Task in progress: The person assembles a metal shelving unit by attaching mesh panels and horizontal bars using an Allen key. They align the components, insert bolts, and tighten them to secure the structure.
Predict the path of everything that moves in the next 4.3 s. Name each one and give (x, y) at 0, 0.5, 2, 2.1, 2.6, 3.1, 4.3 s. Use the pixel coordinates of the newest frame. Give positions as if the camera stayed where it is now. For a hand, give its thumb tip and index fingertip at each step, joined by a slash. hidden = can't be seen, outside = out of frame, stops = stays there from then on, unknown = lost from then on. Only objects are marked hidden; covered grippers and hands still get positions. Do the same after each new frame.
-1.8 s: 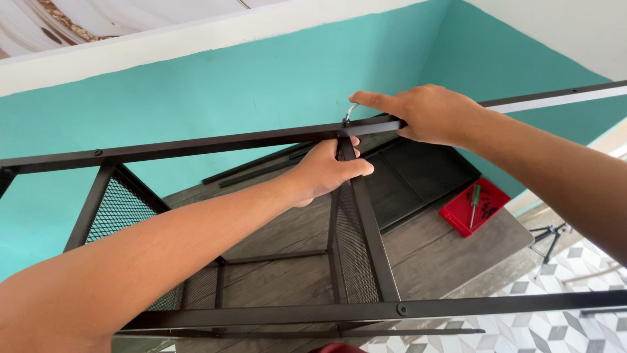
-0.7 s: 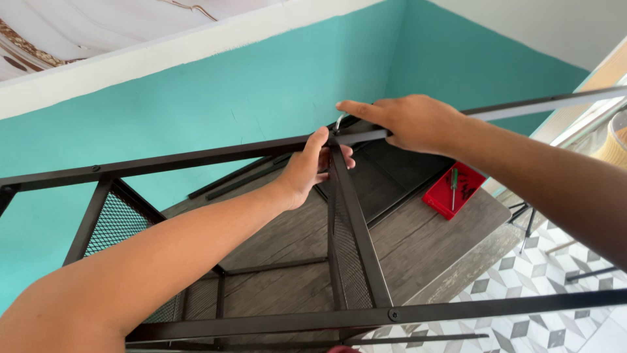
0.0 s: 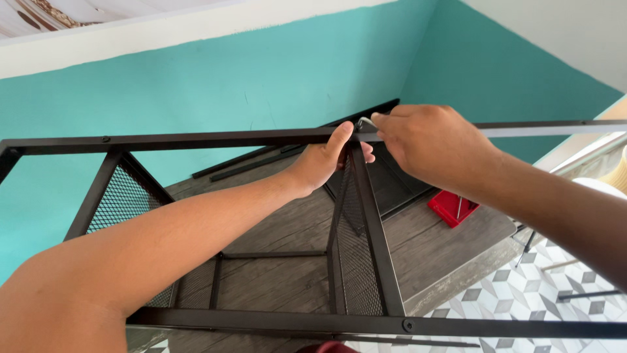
black metal shelving frame with mesh shelves: (368, 230) (369, 234) (373, 226) (374, 230) (376, 230) (374, 220) (375, 204)
silver Allen key: (366, 121) (364, 124) (346, 121) (348, 122) (360, 128) (367, 108) (362, 103)
left hand: (345, 123)/(367, 154) (298, 138)/(266, 132) (290, 136)/(266, 146) (291, 136)/(268, 143) (292, 136)/(263, 150) (289, 131)/(266, 143) (327, 118)/(306, 128)
right hand: (386, 137)/(378, 117) (392, 141)/(397, 142) (328, 133)/(329, 113) (328, 110)/(321, 110) (379, 141)/(375, 141) (374, 105)/(373, 107) (349, 89)/(342, 87)

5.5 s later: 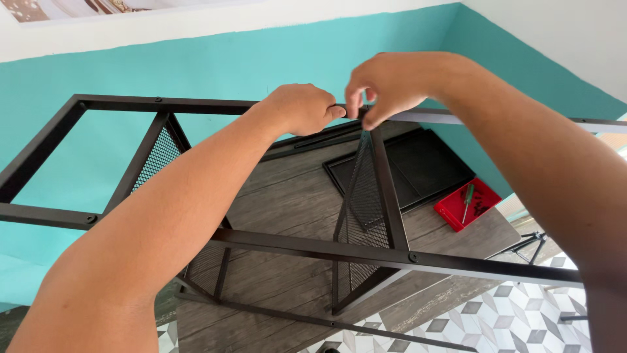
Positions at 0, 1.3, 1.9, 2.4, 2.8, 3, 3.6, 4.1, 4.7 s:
silver Allen key: (366, 106) (376, 117) (383, 94) (389, 101) (388, 113) (385, 115) (348, 96) (372, 106) (373, 99)
right hand: (366, 128)/(357, 119) (389, 120)/(385, 122) (415, 92)/(424, 96) (405, 101)/(407, 99) (400, 119)/(398, 116) (394, 122)/(382, 105) (352, 108)/(380, 101) (366, 98)/(355, 82) (380, 108)/(350, 84)

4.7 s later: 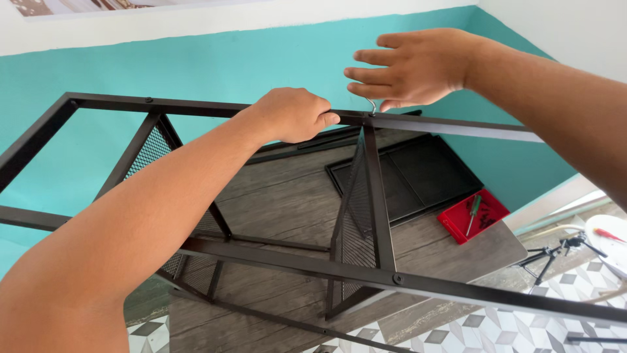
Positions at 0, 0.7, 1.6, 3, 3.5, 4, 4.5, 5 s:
black metal shelving frame with mesh shelves: (374, 204) (370, 204) (373, 198) (374, 200) (379, 195) (396, 214) (396, 214) (327, 226)
silver Allen key: (372, 104) hidden hidden hidden hidden outside (470, 304) (462, 274)
left hand: (336, 118)/(311, 127) (335, 119)/(308, 131) (338, 115)/(316, 122) (362, 119)/(358, 119) (363, 117)/(359, 112) (342, 161)/(350, 127) (298, 287)/(280, 250) (326, 321)/(311, 297)
right hand: (378, 114)/(348, 88) (374, 114)/(395, 104) (381, 112)/(394, 113) (386, 100)/(388, 101) (488, 181)/(490, 171) outside (429, 300)/(424, 296) (434, 276)/(433, 273)

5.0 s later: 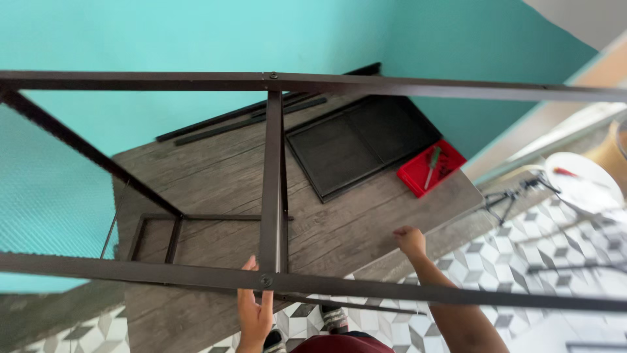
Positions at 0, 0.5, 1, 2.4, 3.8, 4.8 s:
black metal shelving frame with mesh shelves: (272, 191) (259, 207) (279, 201) (177, 209) (152, 204) (116, 177)
silver Allen key: (393, 225) (400, 211) stops
left hand: (269, 284)/(255, 263) (251, 302)/(238, 295) (84, 284)/(20, 290) outside outside outside
right hand: (393, 232)/(393, 229) (395, 205)/(398, 193) (362, 310)/(362, 301) (321, 299)/(321, 292) (294, 275)/(293, 267) (271, 245)/(268, 232)

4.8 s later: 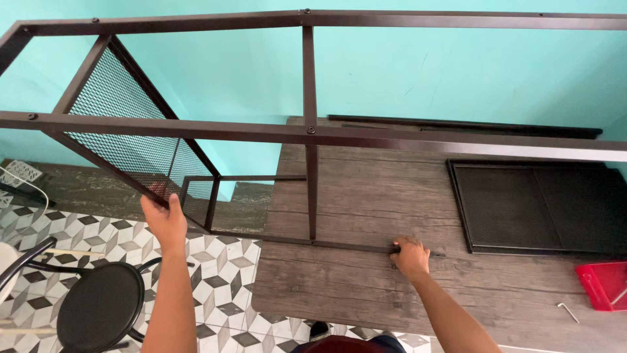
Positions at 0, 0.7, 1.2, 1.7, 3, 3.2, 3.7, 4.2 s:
black metal shelving frame with mesh shelves: (311, 137) (317, 132) (313, 137) (314, 125) (322, 147) stops
left hand: (174, 195)/(157, 186) (185, 191)/(154, 183) (318, 253)/(319, 247) (388, 276)/(398, 242) (407, 284)/(403, 243) (408, 283)/(403, 243) (410, 280)/(404, 242) (412, 277)/(408, 244)
right hand: (393, 257)/(396, 243) (399, 259)/(401, 244) (400, 257)/(404, 238) (415, 267)/(427, 246) (505, 252)/(509, 245) (506, 251)/(510, 245) (511, 254)/(513, 248) (515, 256)/(516, 249)

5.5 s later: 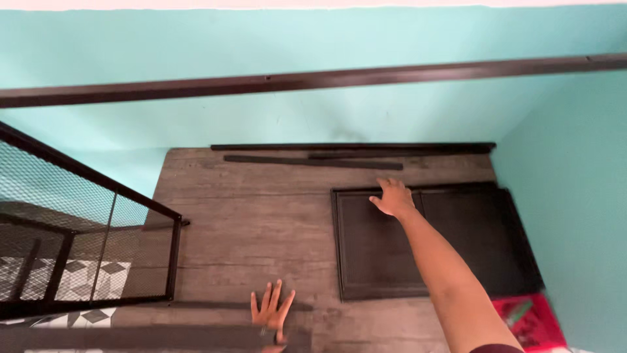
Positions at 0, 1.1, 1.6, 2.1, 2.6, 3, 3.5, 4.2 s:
black metal shelving frame with mesh shelves: (64, 240) (45, 224) outside outside outside outside outside outside
short black metal bar: (313, 163) (320, 168) (333, 176) (395, 185) (491, 335) outside outside outside
left hand: (296, 331)/(293, 288) (296, 337)/(293, 295) (296, 312)/(294, 289) (349, 212)/(358, 200) outside (299, 290)/(266, 271) outside outside
right hand: (374, 199)/(382, 179) (392, 178)/(400, 167) (395, 149)/(401, 131) (433, 159)/(448, 131) (492, 260)/(467, 243) (459, 324)/(470, 302) outside outside

